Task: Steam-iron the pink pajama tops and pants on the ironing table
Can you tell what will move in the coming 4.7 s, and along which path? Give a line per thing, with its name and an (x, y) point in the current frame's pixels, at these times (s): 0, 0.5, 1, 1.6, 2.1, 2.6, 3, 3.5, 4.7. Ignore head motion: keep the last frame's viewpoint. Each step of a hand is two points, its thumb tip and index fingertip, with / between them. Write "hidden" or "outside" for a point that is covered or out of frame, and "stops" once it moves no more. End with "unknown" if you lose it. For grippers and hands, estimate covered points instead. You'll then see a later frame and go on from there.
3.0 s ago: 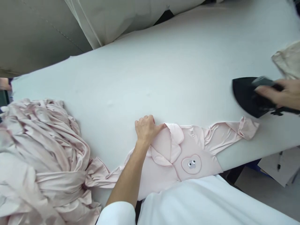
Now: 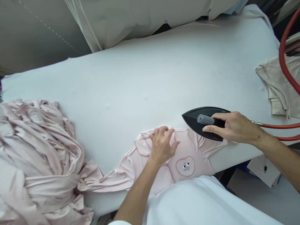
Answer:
black steam iron: (206, 122) (176, 136) (157, 122) (163, 105) (143, 129) (176, 124) (180, 140) (148, 144) (179, 178)
pink pajama top with heart pocket: (171, 161) (163, 161) (155, 157) (158, 153) (152, 161) (160, 175) (164, 174) (159, 178) (158, 176)
left hand: (171, 138)/(170, 130) (158, 125)/(153, 124) (139, 132)/(136, 133) (145, 137)/(142, 139) (115, 147)/(114, 150) (158, 154)/(161, 153) (140, 157)/(137, 159) (128, 157)/(125, 162) (152, 163)/(147, 167)
right hand: (202, 128)/(214, 128) (169, 149)/(182, 144) (159, 138)/(168, 127) (159, 109)/(175, 105) (136, 145)/(149, 135) (172, 120)/(188, 121) (175, 142)/(188, 140) (142, 156)/(157, 145) (171, 183)/(184, 180)

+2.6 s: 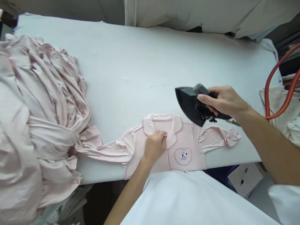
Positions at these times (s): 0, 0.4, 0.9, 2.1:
black steam iron: (195, 105) (190, 124) (160, 121) (179, 159)
pink pajama top with heart pocket: (168, 147) (173, 146) (164, 152) (164, 150)
left hand: (163, 136)/(166, 136) (147, 132)/(143, 134) (131, 132)/(128, 136) (153, 143)/(148, 146)
right hand: (195, 99)/(205, 106) (187, 123)/(196, 127) (153, 128)/(167, 124) (172, 161)/(183, 162)

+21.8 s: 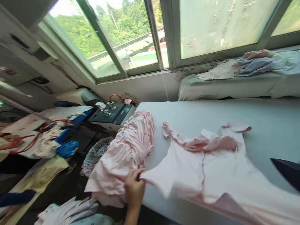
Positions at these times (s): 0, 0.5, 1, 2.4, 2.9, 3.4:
black steam iron: (288, 172) (288, 172) (288, 172) (288, 172) (251, 147) (200, 196)
pink pajama top with heart pocket: (206, 169) (207, 159) (208, 149) (206, 156) (208, 151) (208, 150)

